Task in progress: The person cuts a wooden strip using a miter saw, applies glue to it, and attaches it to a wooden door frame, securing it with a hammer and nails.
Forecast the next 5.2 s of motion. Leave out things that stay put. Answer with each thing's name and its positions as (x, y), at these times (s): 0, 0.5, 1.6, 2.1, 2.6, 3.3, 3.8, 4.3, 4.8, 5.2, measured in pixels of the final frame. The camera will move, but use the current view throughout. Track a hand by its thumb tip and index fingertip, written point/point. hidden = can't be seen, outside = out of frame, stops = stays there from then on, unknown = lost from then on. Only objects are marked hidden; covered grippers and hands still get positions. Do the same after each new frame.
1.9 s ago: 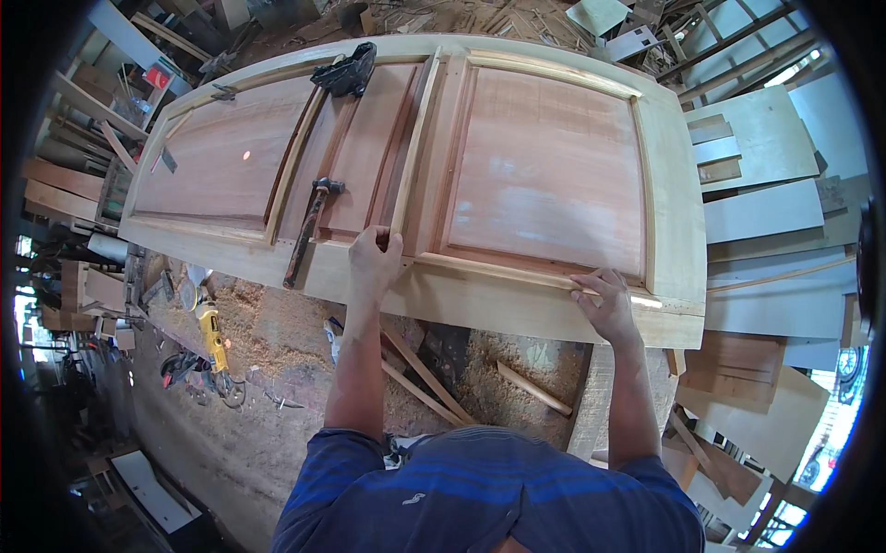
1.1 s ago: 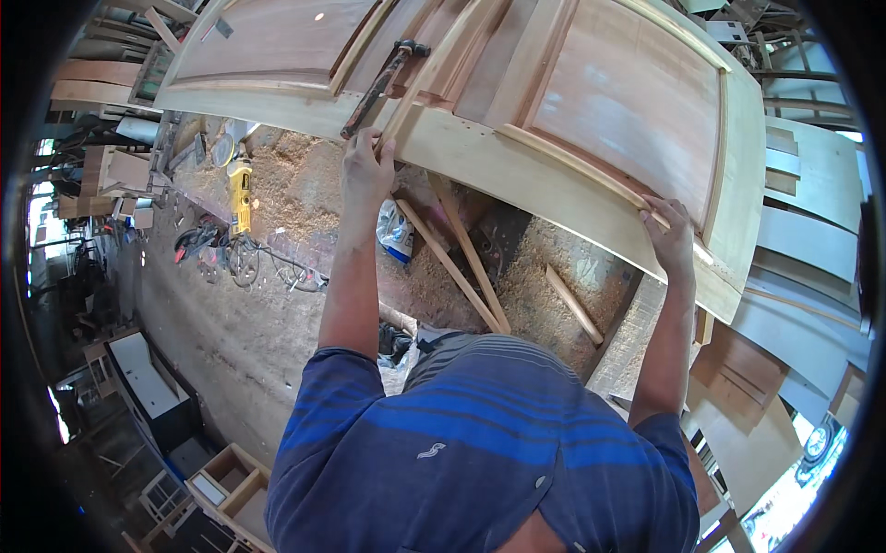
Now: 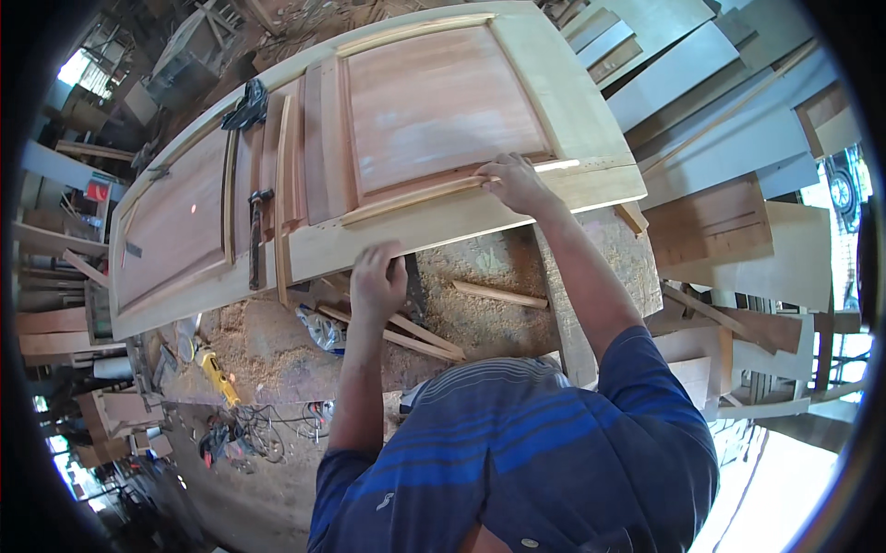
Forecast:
mitered wooden molding strip: (454, 187) (474, 185) (496, 192) (462, 214) (484, 232) (490, 229) (462, 225) (486, 195) stops
left hand: (400, 263)/(399, 246) (424, 206)/(421, 192) (414, 217)/(406, 213) (436, 213)/(431, 200) (442, 215)/(435, 196) (440, 212)/(432, 196) (434, 217)/(432, 209) (417, 223)/(413, 216) (409, 220)/(399, 217) (413, 218)/(412, 208)
right hand: (487, 187)/(481, 175) (579, 170)/(578, 164) (578, 185)/(577, 177) (599, 179)/(597, 183) (625, 186)/(625, 191) (621, 177)/(621, 185) (605, 189)/(606, 192) (584, 182)/(584, 179) (577, 183)/(577, 176) (577, 178)/(579, 178)

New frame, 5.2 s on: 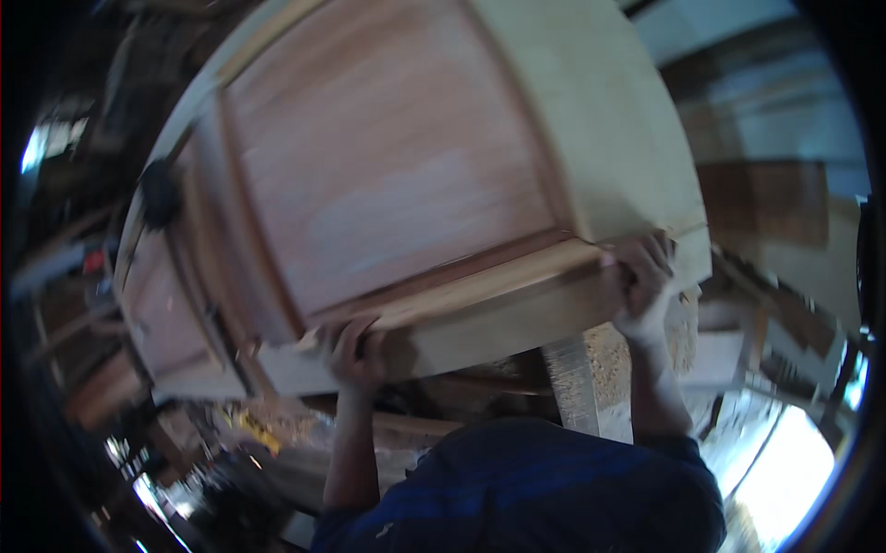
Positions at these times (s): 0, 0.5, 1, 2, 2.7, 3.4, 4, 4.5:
mitered wooden molding strip: (464, 293) (430, 278) (427, 238) (265, 426) (282, 431) (317, 447) (308, 459) (271, 468)
blue and white glue pouch: (330, 418) (330, 418) (330, 418) (318, 386) (296, 534) outside outside outside
left hand: (374, 330)/(369, 318) (392, 314)/(381, 304) (396, 296)/(385, 290) (305, 465)/(313, 459) (302, 463)/(316, 451) (330, 482)/(333, 465) (326, 488)/(323, 472) (311, 492)/(309, 473)
right hand: (612, 257)/(615, 259) (623, 210)/(622, 200) (631, 168)/(633, 151) (335, 388)/(330, 367) (283, 514)/(278, 492) outside/(327, 552) outside outside/(314, 543)

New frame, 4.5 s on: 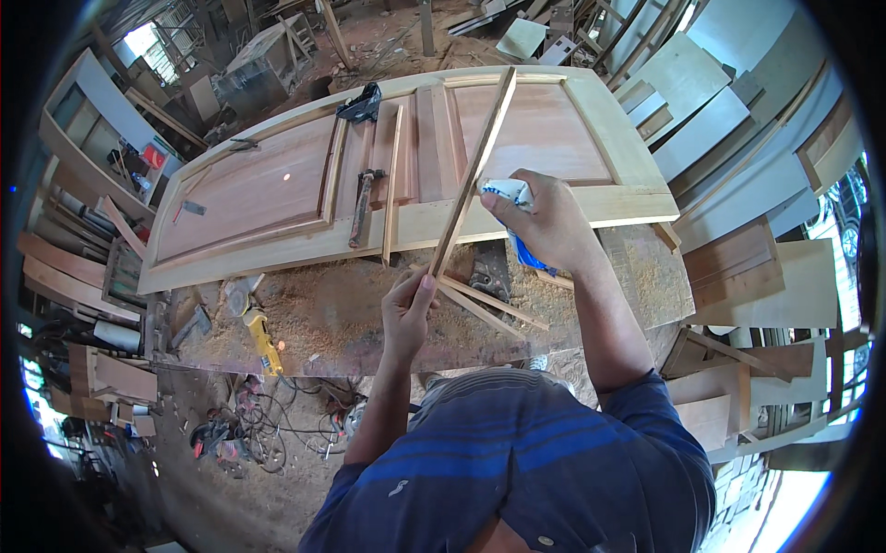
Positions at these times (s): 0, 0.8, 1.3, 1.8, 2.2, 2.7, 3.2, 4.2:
mitered wooden molding strip: (471, 180) (435, 155) (400, 168) (297, 218) (393, 200) (479, 216) (541, 200) (568, 196)
blue and white glue pouch: (518, 214) (467, 257) (456, 293) (413, 313) (401, 301) stops
left hand: (428, 278)/(434, 263) (422, 214)/(440, 209) (389, 193)/(405, 180) (295, 245)/(311, 225) (359, 273)/(350, 262) (453, 234)/(451, 221) (516, 208)/(516, 196) (523, 213)/(523, 201)
right hand: (487, 197)/(508, 202) (453, 262)/(473, 249) (446, 299)/(463, 281) (416, 329)/(420, 309) (447, 304)/(447, 293) (544, 303)/(546, 299) (636, 205)/(636, 201) (629, 204)/(630, 197)

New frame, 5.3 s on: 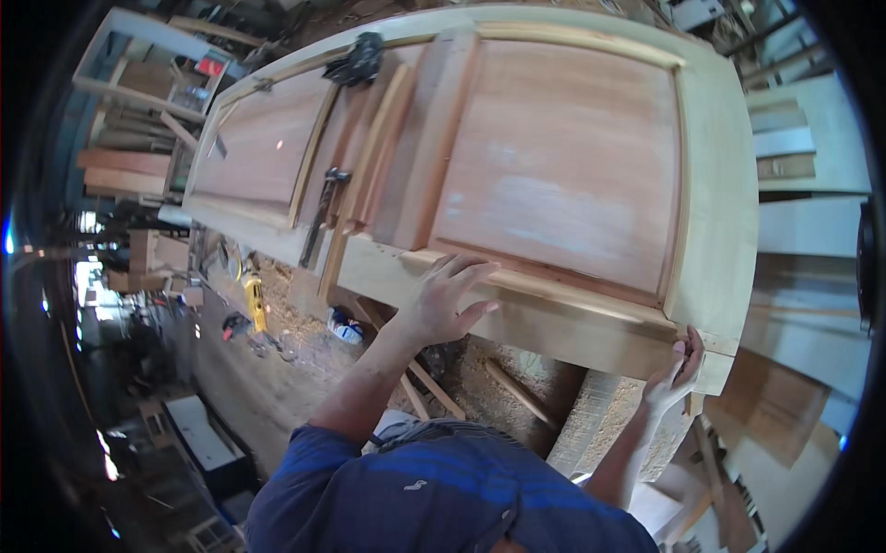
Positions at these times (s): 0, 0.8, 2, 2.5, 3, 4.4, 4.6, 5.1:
mitered wooden molding strip: (547, 290) (513, 285) stops
black plastic bag: (356, 61) (357, 57) (292, 370) (305, 366) (292, 310) (283, 296) stops
left hand: (490, 303)/(493, 265) (357, 81)/(340, 59) (268, 388)/(272, 380) (277, 390)/(273, 387) (258, 316)/(256, 310) (260, 128)/(257, 121) (273, 98)/(266, 86) (281, 95)/(282, 91)
right hand: (682, 344)/(689, 327) (476, 426)/(480, 427) (305, 374)/(308, 367) (323, 362)/(326, 355) (318, 311)/(322, 305) (295, 246)/(290, 239) (294, 250)/(289, 242) (289, 250)/(287, 239)

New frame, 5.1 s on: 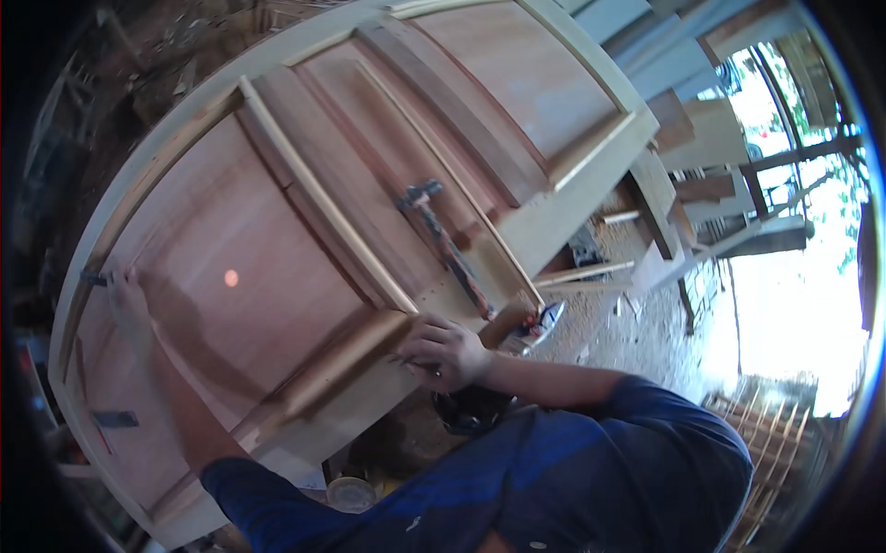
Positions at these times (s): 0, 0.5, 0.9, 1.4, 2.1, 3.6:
metal pincers: (100, 278) (186, 400) (528, 486) (553, 332) (557, 336) (560, 352)
bunch of small nails: (403, 359) (401, 359) (419, 367) stops
left hand: (126, 270)/(122, 264) (150, 409)/(126, 399) (528, 511)/(513, 528) (489, 396)/(476, 393) (413, 379)/(409, 377) (569, 364)/(563, 359)
right hand: (416, 362)/(408, 350) (410, 370)/(402, 352) (507, 484)/(482, 472) (552, 346)/(545, 339) (560, 349)/(545, 336) (566, 374)/(569, 357)

